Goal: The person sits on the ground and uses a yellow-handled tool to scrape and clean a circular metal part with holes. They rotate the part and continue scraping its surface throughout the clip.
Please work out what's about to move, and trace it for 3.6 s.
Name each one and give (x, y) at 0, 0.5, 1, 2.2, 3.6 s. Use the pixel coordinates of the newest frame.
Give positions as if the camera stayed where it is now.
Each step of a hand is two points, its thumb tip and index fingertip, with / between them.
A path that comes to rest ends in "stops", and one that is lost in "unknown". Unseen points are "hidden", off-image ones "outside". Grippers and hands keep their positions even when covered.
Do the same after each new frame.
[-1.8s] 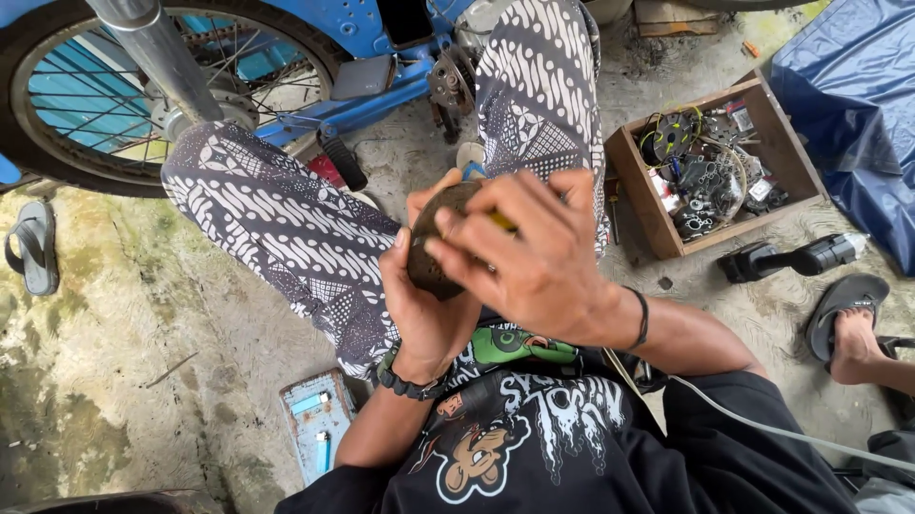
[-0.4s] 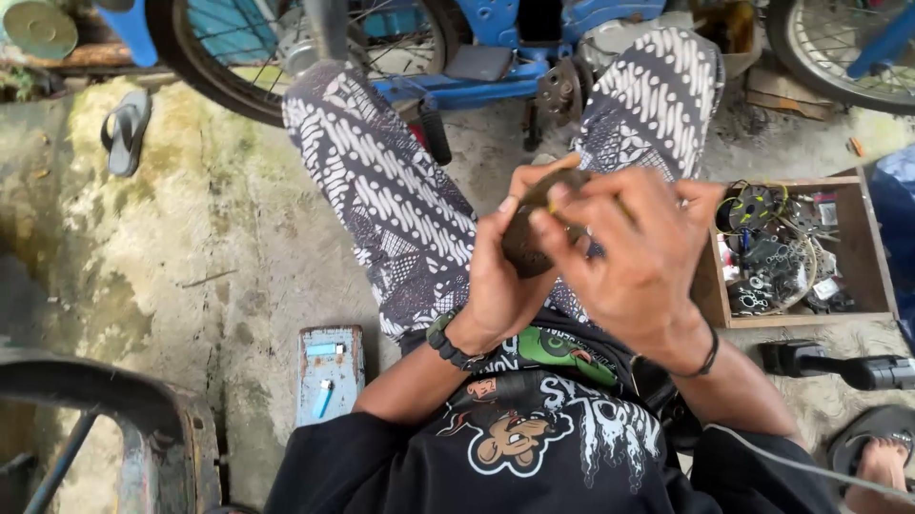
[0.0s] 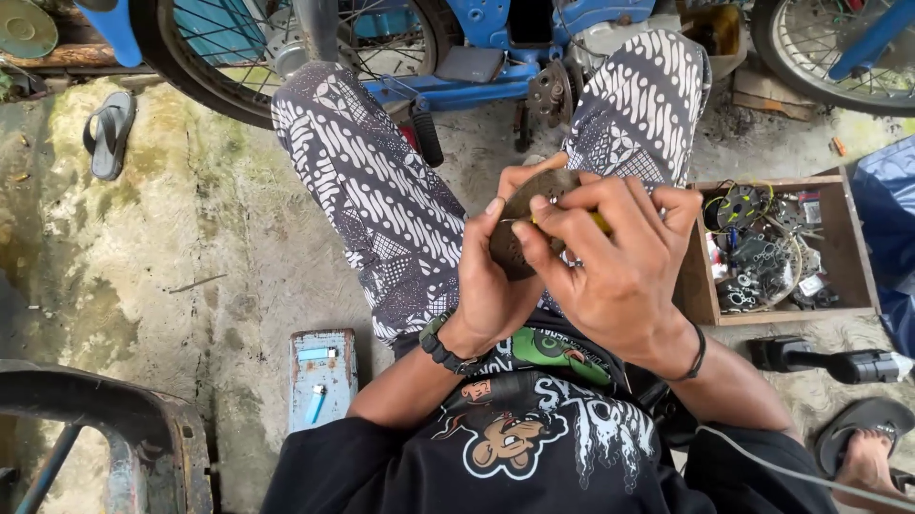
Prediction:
round toothed metal clutch plate: (533, 224) (534, 225) (535, 222) (536, 226) (519, 186)
yellow utility knife: (589, 218) (592, 221) (589, 222) (603, 194) (716, 485)
left hand: (499, 202)/(557, 172) (499, 202)/(560, 170) (498, 201)/(558, 167) (495, 207)/(567, 174) (467, 172)/(528, 121)
right hand: (520, 221)/(550, 214) (521, 221)/(555, 217) (522, 224)/(554, 216) (558, 184)/(584, 182) (723, 510)/(685, 479)

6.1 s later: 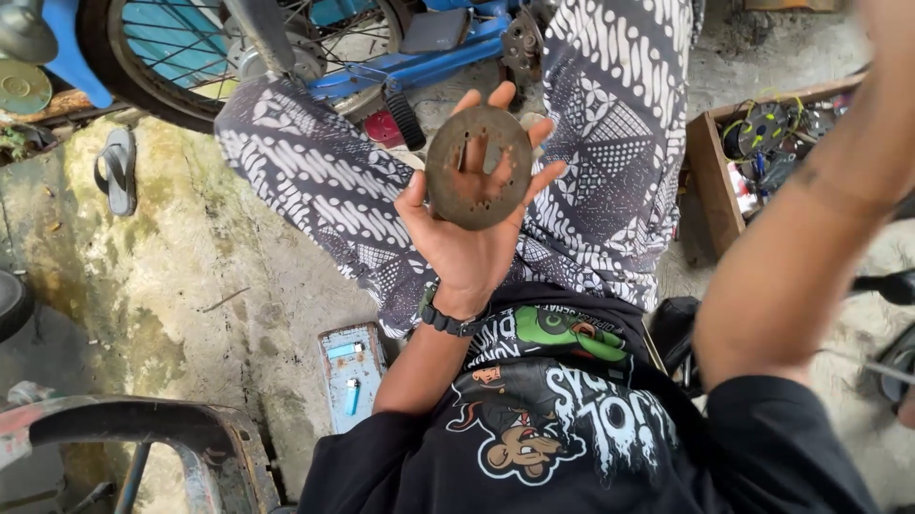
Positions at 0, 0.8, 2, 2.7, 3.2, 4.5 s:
round toothed metal clutch plate: (479, 167) (480, 178) (488, 188) (488, 195) (488, 194) (502, 172)
yellow utility knife: hidden (535, 147) (528, 170) (543, 165) (528, 175) (540, 156)
left hand: (417, 173)/(470, 101) (432, 184)/(491, 115) (443, 196)/(503, 145) (446, 200)/(509, 168) (442, 200)/(498, 170) (451, 170)/(508, 149)
right hand: (864, 17)/(870, 15) (480, 146)/(519, 145) (473, 182)/(516, 177) (488, 181)/(531, 178) (475, 186)/(523, 186) (499, 158)/(544, 151)

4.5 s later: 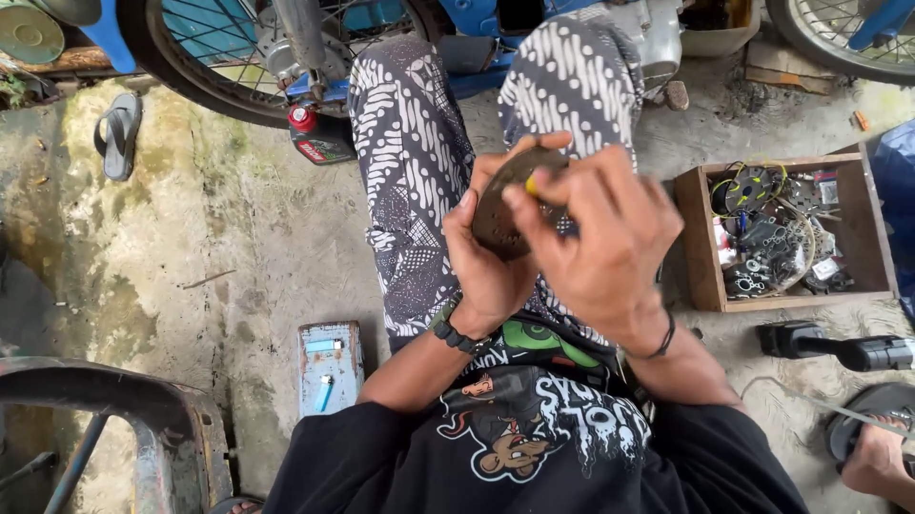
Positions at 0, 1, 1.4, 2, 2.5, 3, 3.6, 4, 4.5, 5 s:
round toothed metal clutch plate: (518, 203) (522, 206) (527, 209) (526, 218) (529, 213) (531, 220) (529, 213) stops
yellow utility knife: (556, 194) (565, 198) (553, 216) (590, 189) (581, 190) (572, 211) (574, 202) (555, 232) stops
left hand: (471, 193)/(526, 182) (480, 198)/(531, 180) (480, 200)/(536, 186) (481, 214)/(537, 192) (475, 214)/(535, 194) (489, 216)/(535, 198) (488, 216)/(534, 195) (481, 219)/(535, 201) (478, 218)/(534, 198) (477, 212)/(528, 195)
right hand: (520, 191)/(559, 190) (517, 192)/(555, 194) (515, 212)/(558, 209) (533, 193)/(572, 193) (528, 205)/(568, 207) (523, 214)/(561, 215) (527, 203)/(563, 201) (518, 220)/(561, 224) (512, 218)/(555, 220) (512, 217)/(554, 218)

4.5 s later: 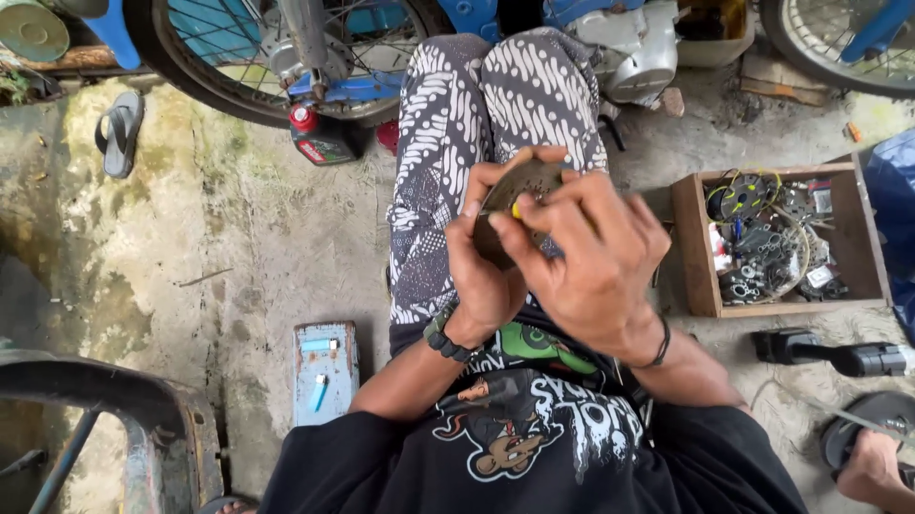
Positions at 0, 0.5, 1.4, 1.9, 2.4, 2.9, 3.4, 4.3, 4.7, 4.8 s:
round toothed metal clutch plate: (518, 213) (517, 208) (513, 214) (512, 206) (509, 209) (515, 203) (523, 186) (531, 193) (525, 213) (523, 217)
yellow utility knife: (542, 223) (542, 222) (556, 211) (566, 193) (559, 200) (597, 197) (585, 227) (587, 225) (591, 232) (592, 235)
left hand: (470, 211)/(526, 192) (469, 205)/(520, 189) (472, 212)/(517, 194) (469, 210)/(513, 193) (475, 208)/(510, 196) (456, 196)/(521, 151) (455, 172)/(510, 123) (512, 174)/(534, 170) (507, 170)/(503, 212) (504, 158)/(504, 214)
right hand: (503, 210)/(546, 215) (504, 210)/(546, 212) (519, 206)/(558, 206) (511, 206)/(556, 211) (512, 210)/(555, 216) (555, 187)/(582, 180) (565, 229)/(572, 210) (557, 220)/(560, 214) (557, 223)/(558, 240) (560, 225)/(559, 239)

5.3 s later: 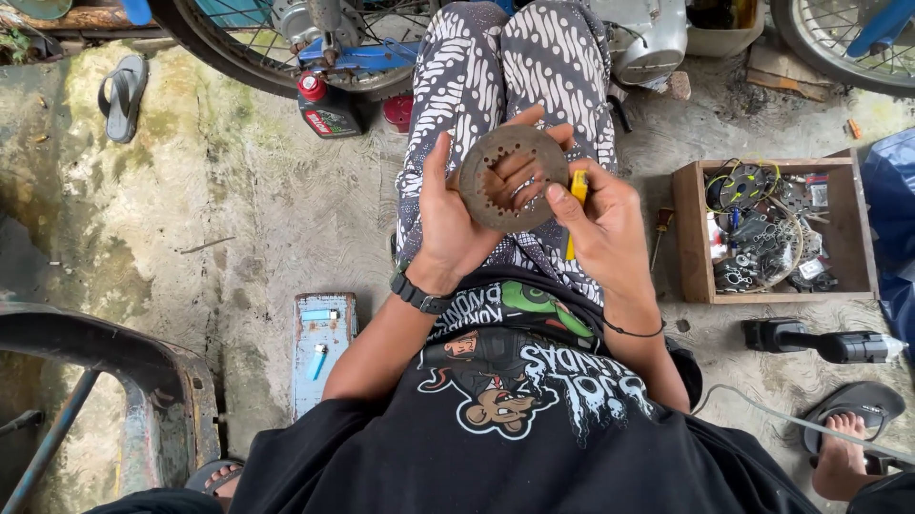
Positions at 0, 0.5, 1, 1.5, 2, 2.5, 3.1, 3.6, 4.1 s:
round toothed metal clutch plate: (513, 178) (488, 150) (485, 148) (497, 154) (501, 159) (505, 166) stops
yellow utility knife: (576, 208) (588, 194) (572, 163) (561, 172) (571, 173) (563, 184) (550, 202) (539, 207) (535, 211)
left hand: (447, 131)/(539, 116) (429, 130)/(498, 84) (425, 133)/(496, 82) (444, 137)/(506, 99) (449, 147)/(500, 135) (452, 155)/(515, 123) (458, 156)/(516, 141) (455, 156)/(511, 145) (457, 156)/(514, 160)
right hand: (551, 189)/(549, 198) (568, 180)/(580, 129) (568, 167)/(567, 119) (550, 172)/(561, 140) (555, 179)/(565, 157) (546, 189)/(554, 165) (544, 197)/(553, 174) (536, 206)/(543, 180) (533, 210)/(541, 185)

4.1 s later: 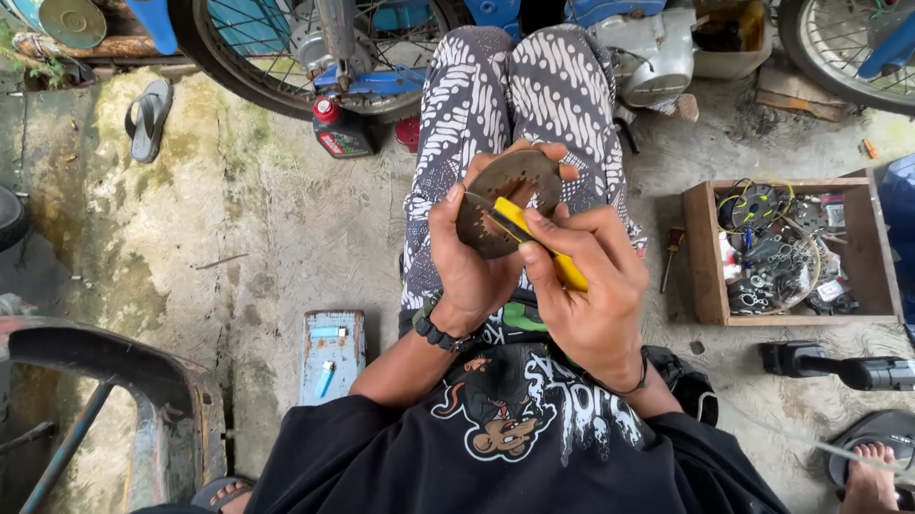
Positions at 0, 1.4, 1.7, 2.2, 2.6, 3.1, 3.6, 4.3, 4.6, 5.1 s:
yellow utility knife: (538, 241) (566, 222) (541, 238) (536, 240) (558, 226) (531, 242) (530, 244) (536, 246) (550, 232) (566, 212)
left hand: (458, 188)/(515, 191) (459, 183)/(522, 166) (448, 174)/(542, 159) (425, 171)/(541, 159) (449, 170)/(540, 168) (411, 180)/(539, 174) (404, 182)/(539, 178) (404, 188)/(552, 173) (406, 190)/(555, 186) (406, 197)/(555, 179)
right hand: (535, 240)/(543, 215) (549, 228)/(557, 206) (538, 236)/(548, 214) (537, 242)/(542, 215) (541, 237)/(546, 214) (534, 246)/(533, 218) (530, 247)/(532, 219) (534, 255)/(540, 226) (544, 239)/(545, 219) (545, 238)/(565, 227)

